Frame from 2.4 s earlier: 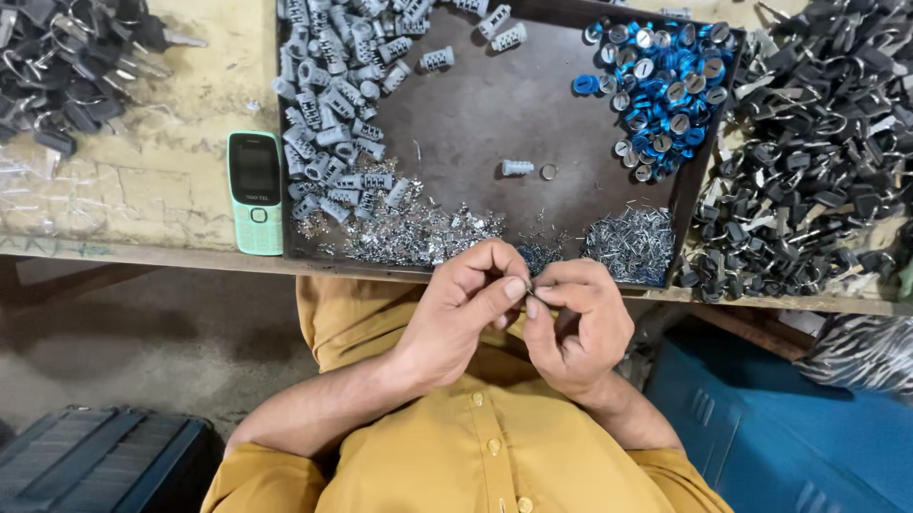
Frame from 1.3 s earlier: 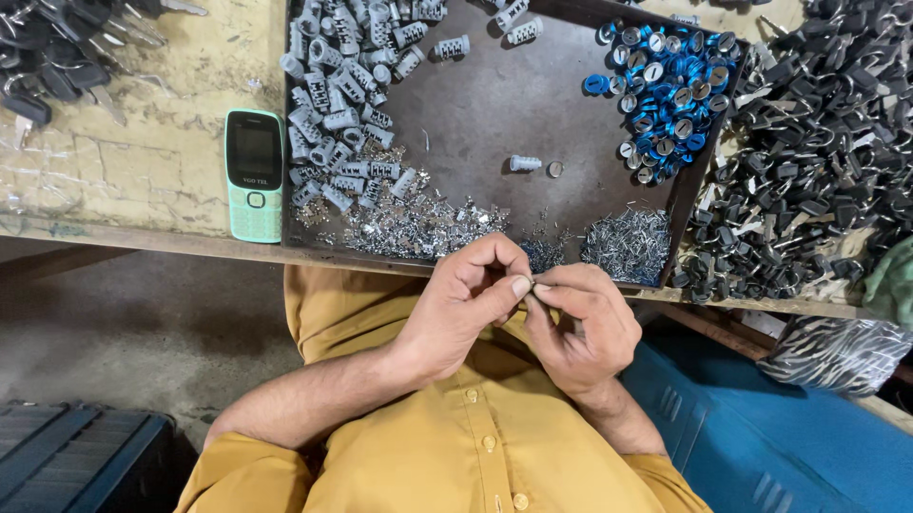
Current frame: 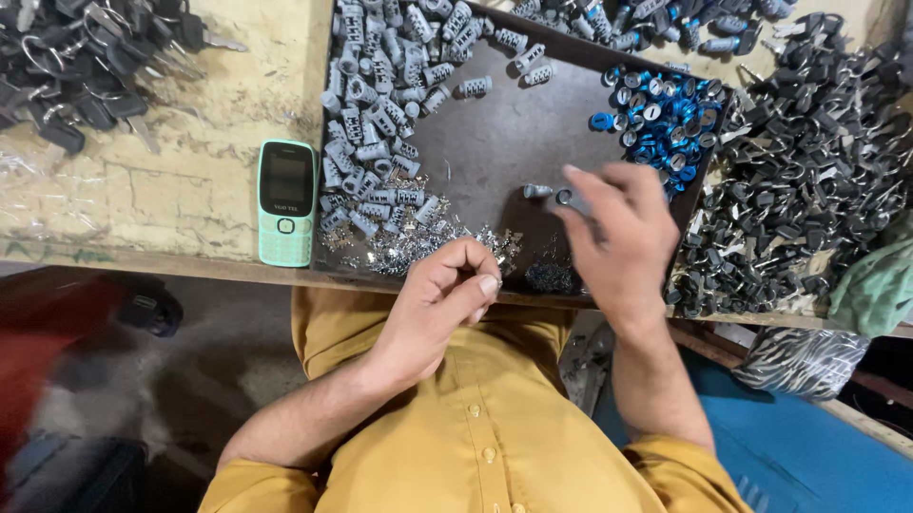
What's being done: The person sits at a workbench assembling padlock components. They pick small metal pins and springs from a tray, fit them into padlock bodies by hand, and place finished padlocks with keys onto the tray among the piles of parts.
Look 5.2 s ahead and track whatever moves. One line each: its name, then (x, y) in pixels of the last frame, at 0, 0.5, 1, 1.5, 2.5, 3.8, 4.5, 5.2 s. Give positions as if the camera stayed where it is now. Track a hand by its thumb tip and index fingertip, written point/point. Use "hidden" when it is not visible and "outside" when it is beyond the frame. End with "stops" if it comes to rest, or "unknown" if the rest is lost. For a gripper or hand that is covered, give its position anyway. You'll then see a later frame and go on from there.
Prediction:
grey lock cylinder: (538, 191) (523, 294) (523, 308) (523, 314) (516, 302) (504, 302) (502, 281) (500, 261)
blue and silver lock cap: (564, 197) (564, 197) (564, 197) (564, 197) (564, 197) (507, 297) (500, 281) (494, 265)
small metal shutter with spring: (498, 282) (504, 294) (517, 308) (523, 317) hidden hidden hidden hidden
left hand: (494, 283)/(490, 287) (499, 297)/(491, 298) (514, 309)/(505, 311) (518, 321)/(506, 314) (518, 311)/(514, 305) (517, 322)/(511, 313) (522, 336)/(529, 271) (550, 275)/(542, 256)
right hand: (556, 208)/(570, 176) (517, 295)/(523, 274) (517, 302)/(540, 295) (521, 305)/(549, 303) (529, 296)/(547, 304) (518, 318)/(532, 302) (498, 347)/(526, 316) (738, 225)/(762, 205)

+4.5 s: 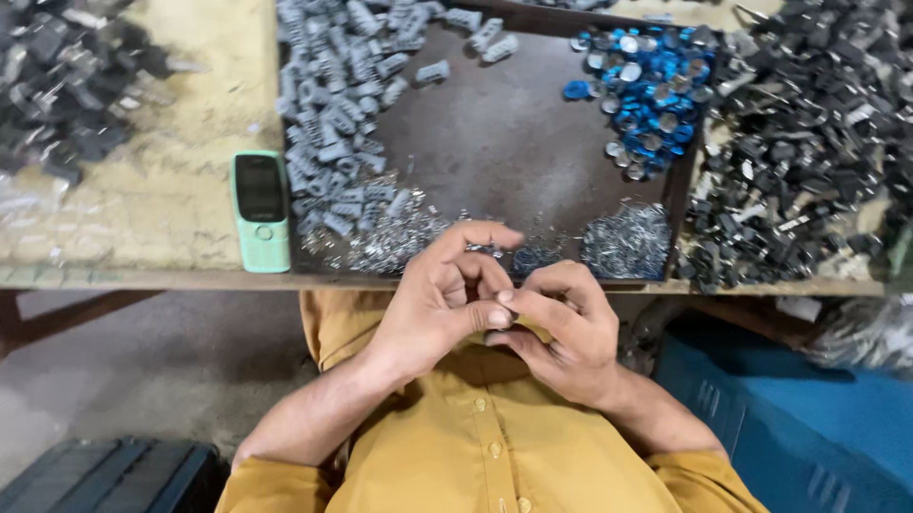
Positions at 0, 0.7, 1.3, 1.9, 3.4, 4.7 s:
grey lock cylinder: (508, 261) (514, 239) (519, 235) (523, 233) (517, 141) (487, 129)
blue and silver lock cap: (518, 262) (526, 242) (531, 236) (535, 234) (529, 142) (499, 123)
black-headed keys on a ring: hidden hidden (789, 195) (782, 186) (550, 139) (530, 119)
left hand: (505, 317)/(509, 246) (538, 250)/(530, 230) (542, 240)/(534, 225) (546, 238)/(540, 224) (459, 232)/(445, 213) (446, 231)/(440, 220)
right hand: (488, 331)/(507, 295) (767, 174)/(792, 147) (770, 203)/(811, 191) (776, 181)/(803, 175) (539, 143)/(540, 128) (545, 181)/(541, 166)

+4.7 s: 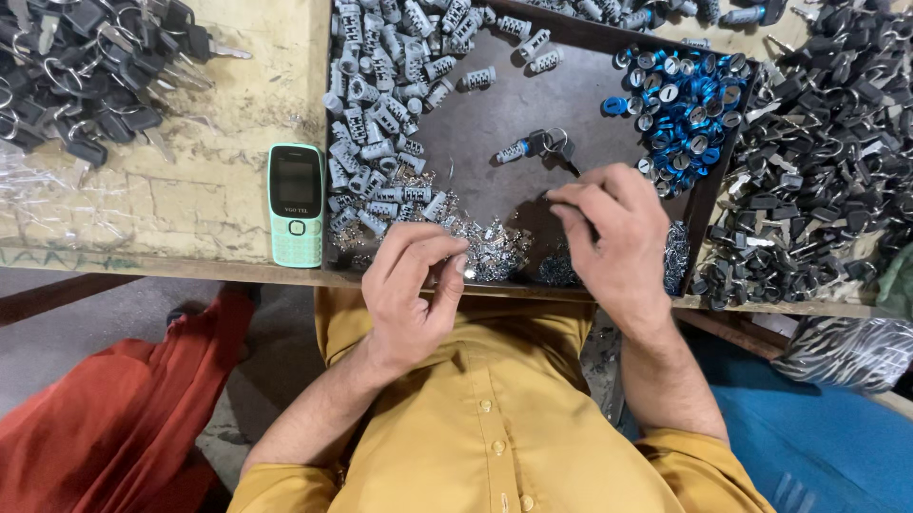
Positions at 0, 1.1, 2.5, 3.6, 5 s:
left hand: (462, 254)/(459, 244) (486, 266)/(484, 254) (500, 302)/(491, 304) (531, 297)/(533, 299) (538, 293)/(536, 292)
right hand: (562, 207)/(561, 193) (549, 193)/(552, 184) (596, 235)/(579, 222) (551, 286)/(565, 289) (552, 291)/(558, 280)

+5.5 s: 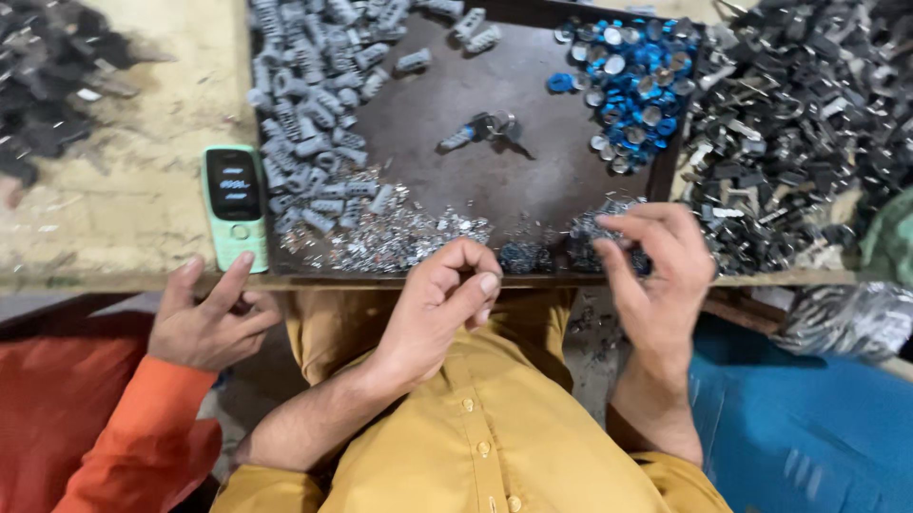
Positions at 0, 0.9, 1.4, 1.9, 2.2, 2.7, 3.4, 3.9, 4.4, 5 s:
grey lock cylinder: (412, 61) (412, 61) (412, 61) (412, 61) (412, 61) (436, 153) (465, 266) (459, 274) (461, 275) (445, 249)
small metal shutter with spring: (498, 279) (511, 284) (484, 281) (484, 282) (455, 270) (400, 270) (438, 268) (443, 274) hidden hidden
left hand: (492, 279)/(492, 280) (505, 287)/(504, 285) (471, 274)/(475, 281) (475, 281)/(470, 285) (450, 272)/(447, 277) (396, 269)/(393, 277) (434, 269)/(422, 272) (445, 281)/(419, 279) (444, 275)/(424, 276) (440, 261)/(433, 256)
right hand: (599, 241)/(605, 219) (604, 273)/(598, 270) (486, 280)/(501, 277) (484, 280)/(501, 272) (512, 187)/(524, 170) (423, 136)/(390, 93) (465, 265)/(457, 247) (459, 266)/(458, 259) (465, 271)/(463, 260) (462, 256)/(470, 234)

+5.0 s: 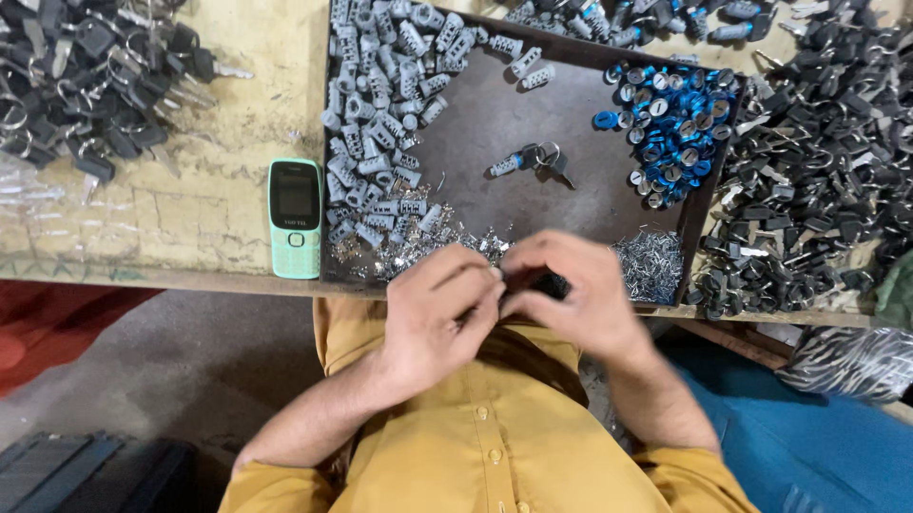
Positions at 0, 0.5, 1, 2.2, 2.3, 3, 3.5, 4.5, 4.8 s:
grey lock cylinder: (496, 276) (504, 287) (511, 297) (470, 278) (469, 279) hidden hidden hidden hidden
blue and silver lock cap: hidden hidden (525, 296) (483, 285) (479, 284) (496, 303) (509, 316) hidden hidden
black-headed keys on a ring: (546, 160) (546, 160) (546, 160) (511, 300) (505, 302) (521, 324) (522, 320) hidden hidden
pile of grey lock cylinders: (382, 117) (382, 117) (382, 117) (382, 117) (382, 117) (382, 117) (382, 117) (382, 117) (381, 92)
left hand: (495, 290)/(491, 286) (474, 280)/(474, 271) (517, 312)/(509, 300) (482, 288)/(484, 271) (484, 288)/(484, 270) (489, 335)/(510, 313) (499, 328)/(501, 298) (352, 263)/(336, 244) (343, 254)/(321, 241)
right hand: (513, 285)/(526, 265) (625, 140)/(623, 130) (530, 303)/(528, 284) (525, 301)/(524, 284) (520, 309)/(513, 295) (533, 330)/(542, 323) (539, 304)/(540, 291) (506, 203)/(514, 129) (329, 191)/(293, 128)

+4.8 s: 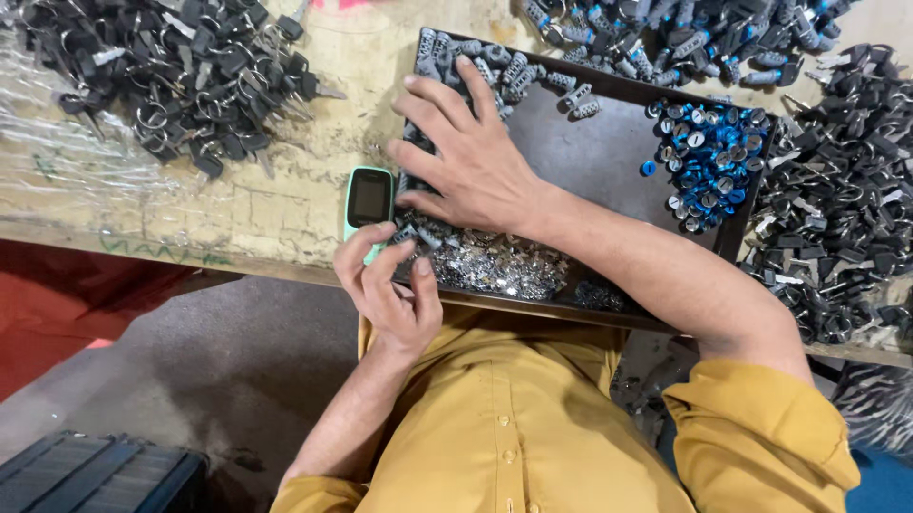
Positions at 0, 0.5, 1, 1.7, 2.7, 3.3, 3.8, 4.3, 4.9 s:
pile of grey lock cylinders: (464, 121) (483, 114) (489, 109) (485, 107) (492, 113) (494, 113) (508, 98) (509, 109) (507, 111)
left hand: (421, 255)/(405, 242) (421, 258)/(414, 252) (416, 258)/(408, 255) (417, 258)/(405, 254) (414, 233)/(432, 214) (429, 217)/(445, 187) (463, 180)/(477, 167) (450, 179)/(456, 171) (442, 204)/(441, 180)
right hand: (406, 203)/(389, 147) (462, 172)/(446, 136) (441, 178)/(442, 140) (428, 167)/(411, 85) (510, 213)/(502, 195) (503, 215)/(508, 182) (538, 167)/(534, 150) (507, 207)/(493, 182) (496, 231)/(477, 207)

